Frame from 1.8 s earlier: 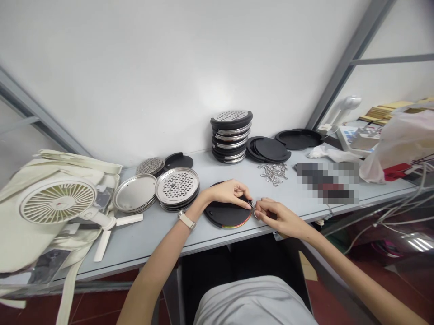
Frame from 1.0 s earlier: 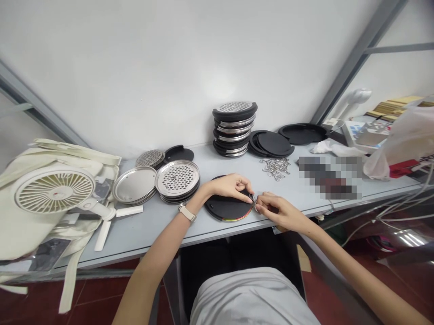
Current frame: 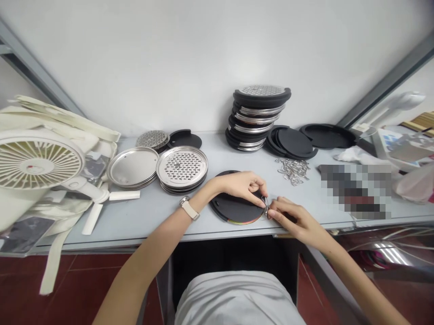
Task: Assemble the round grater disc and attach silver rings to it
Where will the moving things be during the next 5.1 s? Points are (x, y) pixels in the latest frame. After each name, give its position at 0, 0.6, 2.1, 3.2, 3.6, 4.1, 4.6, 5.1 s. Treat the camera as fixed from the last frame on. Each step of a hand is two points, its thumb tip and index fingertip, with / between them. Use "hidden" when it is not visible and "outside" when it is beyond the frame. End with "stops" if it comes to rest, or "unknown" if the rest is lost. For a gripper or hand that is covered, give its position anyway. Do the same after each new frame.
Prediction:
left hand: (267, 209)/(265, 200) (267, 208)/(263, 198) (269, 206)/(264, 201) (270, 199)/(263, 198) (270, 200)/(262, 198) (271, 198)/(264, 197) (267, 207)/(264, 199) (268, 206)/(265, 201)
right hand: (269, 212)/(279, 223) (267, 212)/(281, 224) (270, 210)/(275, 216) (271, 209)/(273, 224) stops

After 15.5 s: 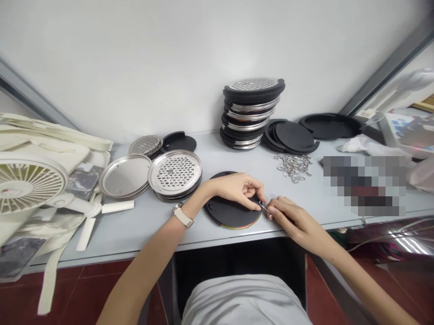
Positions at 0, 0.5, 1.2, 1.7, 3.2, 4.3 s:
left hand: (263, 213)/(263, 205) (260, 213)/(266, 199) (261, 213)/(261, 203) (261, 202)/(259, 199) (256, 201)/(256, 198) (263, 209)/(264, 195)
right hand: (270, 210)/(272, 223) (263, 204)/(268, 217) (264, 209)/(271, 222) (265, 209)/(274, 223) (265, 213)/(269, 221) (266, 210)/(272, 223)

